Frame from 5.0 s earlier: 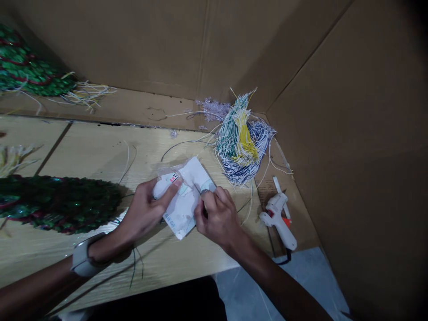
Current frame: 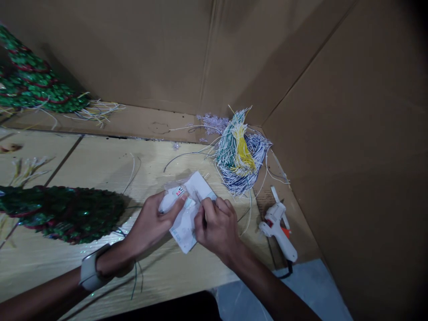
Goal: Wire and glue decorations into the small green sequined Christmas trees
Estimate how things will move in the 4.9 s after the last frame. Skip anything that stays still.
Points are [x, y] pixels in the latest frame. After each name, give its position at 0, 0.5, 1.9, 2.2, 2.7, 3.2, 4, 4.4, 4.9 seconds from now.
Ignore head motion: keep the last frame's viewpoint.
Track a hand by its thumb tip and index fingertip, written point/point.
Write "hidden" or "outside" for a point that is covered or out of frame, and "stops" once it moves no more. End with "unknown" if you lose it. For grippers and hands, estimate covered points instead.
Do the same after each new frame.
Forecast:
wooden-handled craft knife: [203, 210] [203, 210] [205, 212] [205, 213] [205, 213] [205, 213] [213, 200] [204, 187] [188, 164]
left hand: [189, 198]/[182, 208] [188, 199]/[180, 209] [184, 191]/[178, 203] [184, 191]/[178, 203] [185, 193]/[180, 202] [186, 193]/[181, 202] [183, 196]/[183, 200] [184, 198]/[185, 199] [180, 192]/[180, 198]
right hand: [201, 210]/[200, 215] [201, 209]/[200, 213] [201, 210]/[200, 215] [202, 210]/[200, 214] [202, 211]/[200, 214] [203, 212]/[201, 214] [207, 201]/[207, 200] [207, 191]/[205, 190] [175, 178]/[185, 181]

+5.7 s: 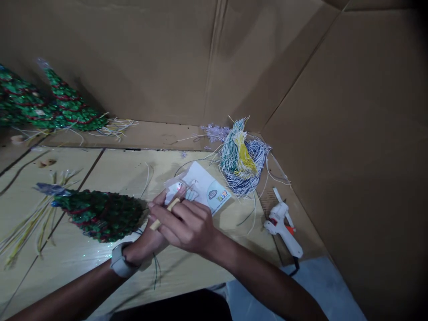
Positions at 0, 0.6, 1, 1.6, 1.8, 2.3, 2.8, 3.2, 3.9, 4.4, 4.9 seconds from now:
white card-backed plastic blister pack: [199, 192] [199, 193] [198, 197] [194, 195] [194, 197] [193, 201] [196, 201] [197, 201] [198, 205] [195, 204] [191, 204]
wooden-handled craft knife: [167, 211] [168, 213] [156, 228] [223, 172] [216, 174] [217, 177] [222, 178] [235, 169] [221, 176] [215, 174] [211, 176]
left hand: [178, 202]/[185, 205] [180, 202]/[180, 193] [176, 201]/[180, 200] [186, 186]/[178, 181] [193, 189]/[175, 176] [191, 190]/[178, 185] [190, 192]/[179, 186] [192, 193]/[178, 187] [193, 194]/[181, 186] [183, 188]/[177, 188] [180, 186]/[175, 187]
right hand: [160, 216]/[150, 207] [159, 219]/[152, 214] [146, 243]/[143, 239] [213, 168]/[212, 165] [206, 175]/[204, 173] [206, 178]/[204, 174] [209, 175]/[207, 173] [228, 164]/[223, 161] [226, 160]/[217, 175] [217, 160]/[214, 174] [212, 164]/[210, 177]

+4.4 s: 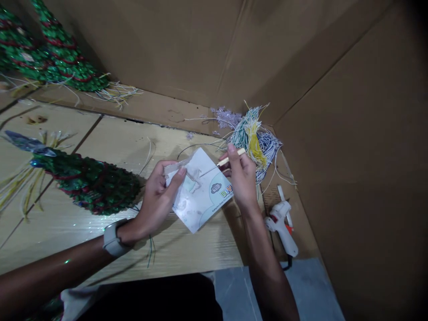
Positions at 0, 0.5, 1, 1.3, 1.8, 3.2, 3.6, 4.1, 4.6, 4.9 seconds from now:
white card-backed plastic blister pack: [199, 189] [194, 189] [198, 187] [209, 183] [202, 190] [194, 192] stops
wooden-handled craft knife: [225, 160] [220, 162] [223, 160] [229, 159] [224, 164] [213, 176] [212, 176] [210, 176] hidden hidden
left hand: [188, 170]/[181, 169] [185, 167]/[178, 168] [187, 168]/[182, 166] [198, 186]/[197, 166] [199, 195]/[197, 174] [191, 193]/[194, 177] [192, 192]/[193, 179] stops
right hand: [230, 145]/[223, 160] [224, 148]/[217, 163] [227, 148]/[219, 162] [233, 146]/[225, 160] [220, 156]/[223, 164] [216, 168]/[216, 174] [215, 168]/[215, 174] [213, 168]/[214, 174] stops

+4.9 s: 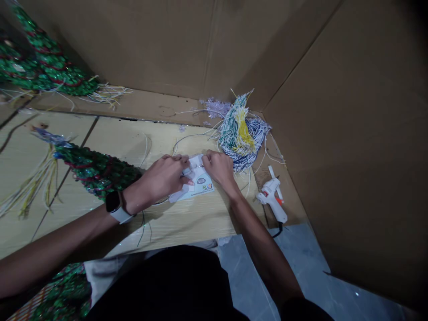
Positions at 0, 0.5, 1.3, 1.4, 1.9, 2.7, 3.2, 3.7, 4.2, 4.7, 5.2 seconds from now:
left hand: [190, 177]/[190, 168] [190, 178]/[189, 169] [197, 177]/[199, 159] [198, 178]/[199, 159] [201, 178]/[201, 158] [202, 180]/[199, 159] [201, 180]/[197, 161] [202, 180]/[197, 162] [201, 181]/[196, 163] stops
right hand: [205, 155]/[206, 160] [205, 155]/[205, 159] [201, 157]/[204, 159] [202, 157]/[204, 159] [204, 156]/[206, 151] [203, 155]/[207, 150] [201, 154]/[206, 151] [198, 154]/[204, 150] [196, 155]/[202, 151] [193, 156]/[201, 151] [191, 156]/[198, 154]

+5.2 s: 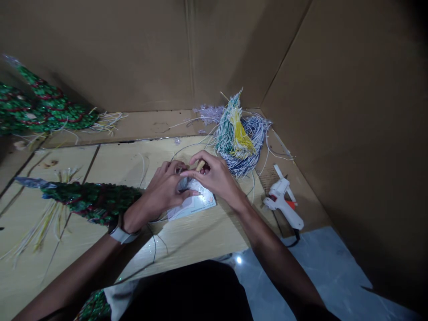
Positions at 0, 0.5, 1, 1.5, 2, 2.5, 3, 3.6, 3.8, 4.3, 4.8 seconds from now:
wooden-handled craft knife: [199, 167] [198, 167] [195, 166] [193, 165] [191, 165] [187, 163] [187, 162] [200, 165] [202, 164] stops
right hand: [183, 171]/[191, 167] [181, 171]/[189, 168] [178, 171]/[187, 167] [176, 170]/[184, 167] [174, 169]/[179, 165] [172, 169]/[173, 154] [172, 167]/[171, 150] [184, 167]/[192, 171] [190, 160]/[197, 170] stops

